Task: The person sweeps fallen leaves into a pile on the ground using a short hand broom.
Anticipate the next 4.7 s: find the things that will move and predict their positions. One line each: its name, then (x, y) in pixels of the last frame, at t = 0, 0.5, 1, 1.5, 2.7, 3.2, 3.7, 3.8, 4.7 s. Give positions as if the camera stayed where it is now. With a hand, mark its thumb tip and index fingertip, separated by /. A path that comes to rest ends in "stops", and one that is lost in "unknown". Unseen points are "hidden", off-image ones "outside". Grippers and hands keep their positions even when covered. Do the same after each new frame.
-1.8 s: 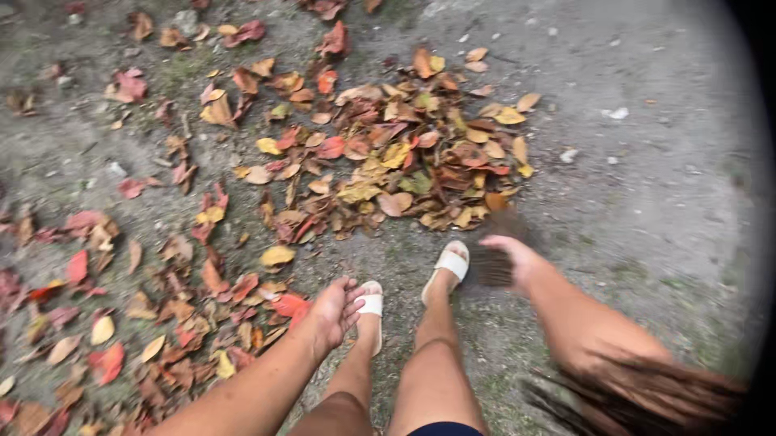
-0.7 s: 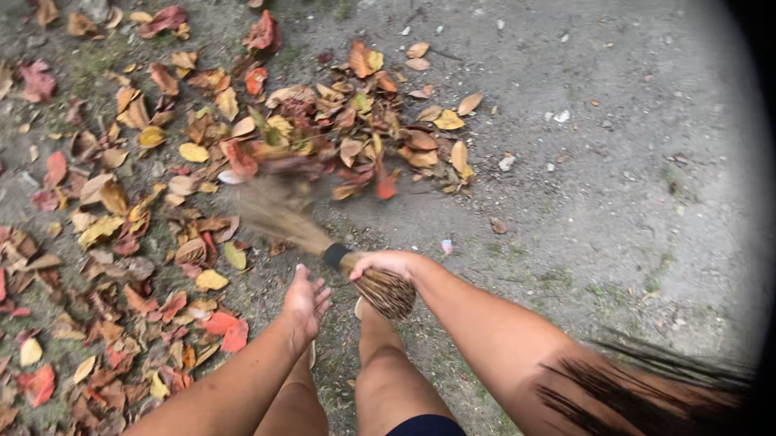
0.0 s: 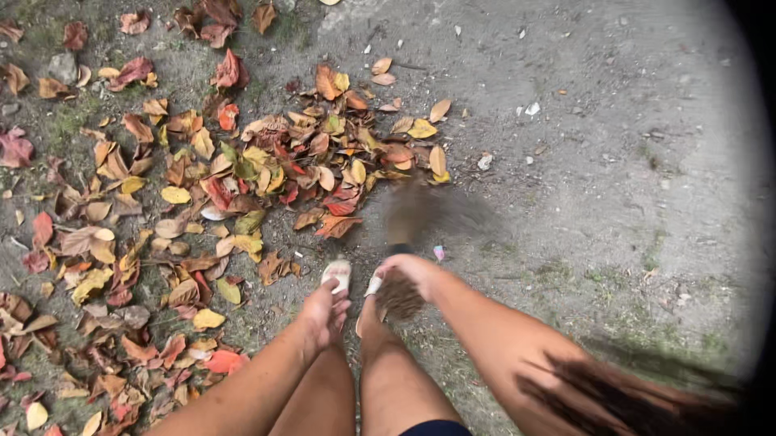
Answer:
short stick hand broom: (401, 248) (446, 209) (267, 194) (422, 151) (306, 119) (440, 4) (326, 44) (352, 33) (372, 78)
pile of fallen leaves: (273, 176) (228, 144) (153, 156) (122, 154) (132, 111) (138, 96) (144, 91) (139, 82) (85, 150)
left hand: (333, 282)/(341, 280) (337, 248)/(355, 257) (232, 237)/(250, 243) (277, 191)/(302, 195) (278, 155)/(286, 161) (308, 132)/(320, 138) (309, 129)/(323, 135) (311, 127)/(324, 133) (273, 165)/(290, 168)
right hand: (381, 266)/(379, 275) (452, 244)/(451, 252) (273, 209)/(279, 214) (406, 159)/(409, 187) (314, 133)/(322, 135) (431, 9)/(433, 29) (352, 50)/(351, 68) (372, 45)/(370, 57) (345, 92)/(345, 104)

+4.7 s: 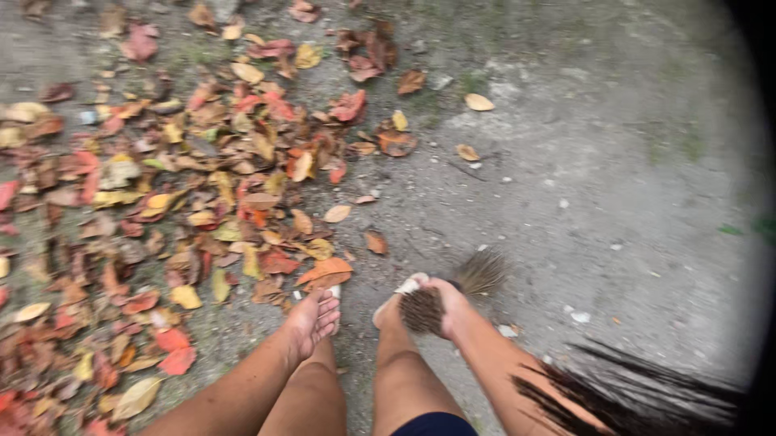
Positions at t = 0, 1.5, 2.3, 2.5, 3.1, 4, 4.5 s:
short stick hand broom: (453, 288) (290, 110) (334, 56) (376, 31) outside outside outside
pile of fallen leaves: (182, 194) (144, 94) (174, 53) (216, 15) outside outside outside
left hand: (322, 291)/(335, 295) (265, 135)/(284, 147) (314, 103)/(325, 112) (342, 85)/(350, 95) (394, 52)/(400, 66) outside outside
right hand: (424, 280)/(416, 290) (310, 130)/(312, 145) (362, 72)/(357, 83) (406, 55)/(390, 53) (446, 17)/(440, 33) outside outside

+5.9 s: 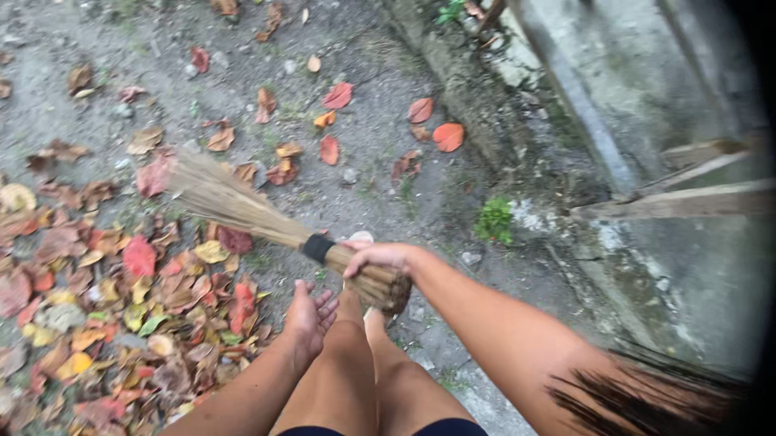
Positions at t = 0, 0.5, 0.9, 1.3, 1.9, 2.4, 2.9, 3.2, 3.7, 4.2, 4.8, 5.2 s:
short stick hand broom: (308, 243) (459, 213) (375, 144) (401, 101) outside outside outside outside (375, 11) (181, 17) outside outside
pile of fallen leaves: (121, 297) (144, 246) (144, 246) (144, 246) (144, 246) (144, 246) (144, 246) (144, 246) (144, 246) (41, 182) (60, 107) (60, 107)
left hand: (304, 283)/(318, 285) (358, 215)/(367, 219) (309, 189)/(319, 194) (316, 157)/(330, 164) (297, 151)/(311, 157) (311, 88)/(325, 95) (334, 30)/(350, 38) (318, 34)/(332, 39) (311, 102)/(324, 102) (246, 140)/(261, 139) (252, 99)/(271, 106) (249, 9)/(265, 14)
right hand: (349, 267)/(334, 248) (447, 196)/(442, 206) (401, 168)/(394, 173) (383, 84)/(380, 94) (416, 24)/(427, 25) outside outside outside (382, 20)/(382, 35) (211, 19)/(212, 36) outside/(238, 5) outside

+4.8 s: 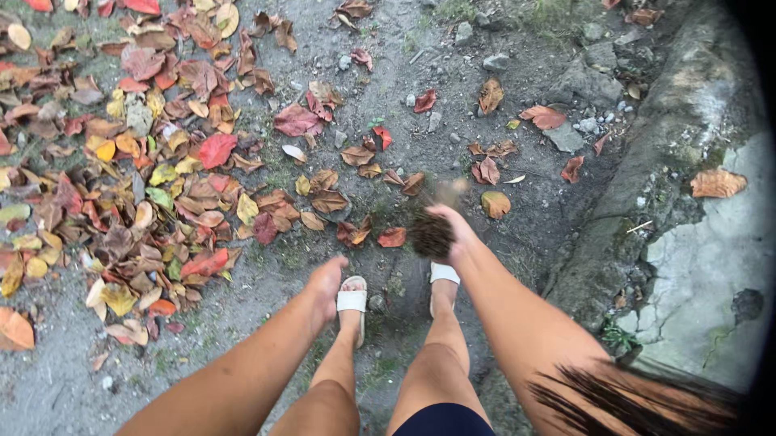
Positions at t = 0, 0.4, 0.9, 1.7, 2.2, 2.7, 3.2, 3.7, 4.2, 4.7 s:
short stick hand broom: (434, 220) (491, 192) (472, 148) (470, 139) (410, 166) (331, 269) (293, 146) (198, 318) (148, 291) (139, 225)
pile of fallen leaves: (133, 182) (133, 182) (133, 182) (133, 182) (167, 199) (113, 202) (83, 202) (47, 220) (3, 231) (17, 187)
left hand: (347, 261)/(357, 272) (424, 233)/(436, 238) (414, 249)/(423, 250) (410, 307)/(414, 305) (383, 286)/(397, 280) (337, 304)/(358, 299) (262, 352)/(279, 341) (243, 374)/(261, 356) (237, 368)/(251, 355) (102, 395)/(126, 371)
right hand: (432, 210)/(425, 218) (505, 222)/(489, 232) (474, 156)/(471, 169) (457, 176)/(468, 164) (419, 153)/(423, 164) (351, 273)/(354, 287) (279, 183)/(292, 189) (195, 317)/(224, 321) (145, 315)/(161, 326) (141, 205)/(144, 220)

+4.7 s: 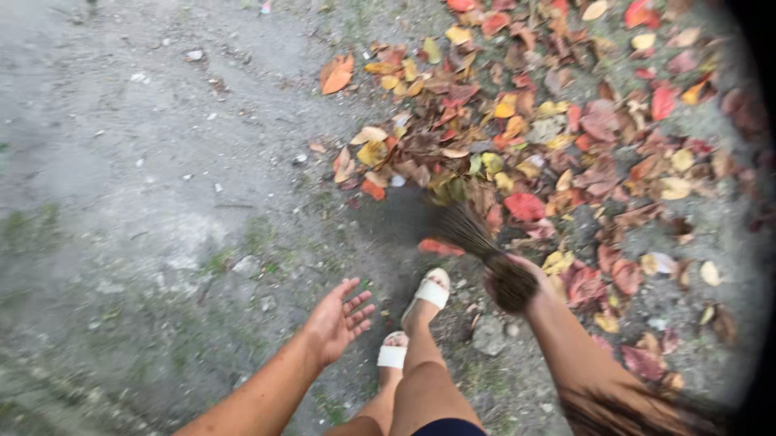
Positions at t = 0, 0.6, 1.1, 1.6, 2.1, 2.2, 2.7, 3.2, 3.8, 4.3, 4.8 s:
short stick hand broom: (487, 254) (416, 226) (400, 194) (425, 128) (276, 109) (271, 108) (423, 79) (437, 75) (336, 48) outside outside
pile of fallen leaves: (509, 157) (560, 112) (511, 47) (464, 24) (439, 10) (439, 10) outside (537, 24) outside outside outside
left hand: (344, 283)/(359, 281) (352, 253)/(366, 261) (357, 215)/(376, 220) (267, 189)/(284, 195) (256, 168)/(272, 175) (254, 166)/(270, 174) (284, 163)/(298, 172) (296, 104)/(309, 116) (308, 76)/(328, 91) (269, 59)/(285, 75) (256, 13)/(268, 30)
right hand: (508, 255)/(494, 261) (431, 219)/(417, 235) (390, 180)/(376, 191) (441, 120)/(432, 128) (272, 106)/(262, 119) (273, 105)/(267, 119) (394, 76)/(390, 84) (447, 78)/(435, 87) (337, 50)/(326, 61) outside/(276, 3) outside

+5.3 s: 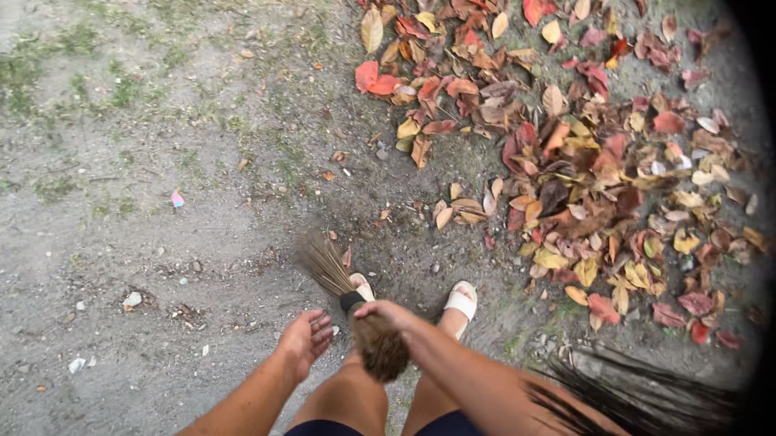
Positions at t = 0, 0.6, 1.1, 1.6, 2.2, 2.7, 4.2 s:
short stick hand broom: (352, 302) (457, 275) (652, 188) (518, 203) (496, 152) (586, 56) (400, 48)
pile of fallen leaves: (588, 182) (588, 182) (675, 164) (644, 163) (644, 163) (641, 115) (622, 3)
left hand: (312, 315)/(323, 314) (381, 303)/(387, 307) (445, 259)/(448, 262) (459, 243)/(464, 249) (416, 192)/(429, 199) (382, 155)/(392, 163) (357, 112)/(363, 119)
right hand: (362, 309)/(357, 316) (459, 286)/(452, 295) (622, 190)/(612, 201) (534, 202)/(526, 218) (496, 167)/(487, 180) (571, 63)/(562, 83) (415, 52)/(416, 66)

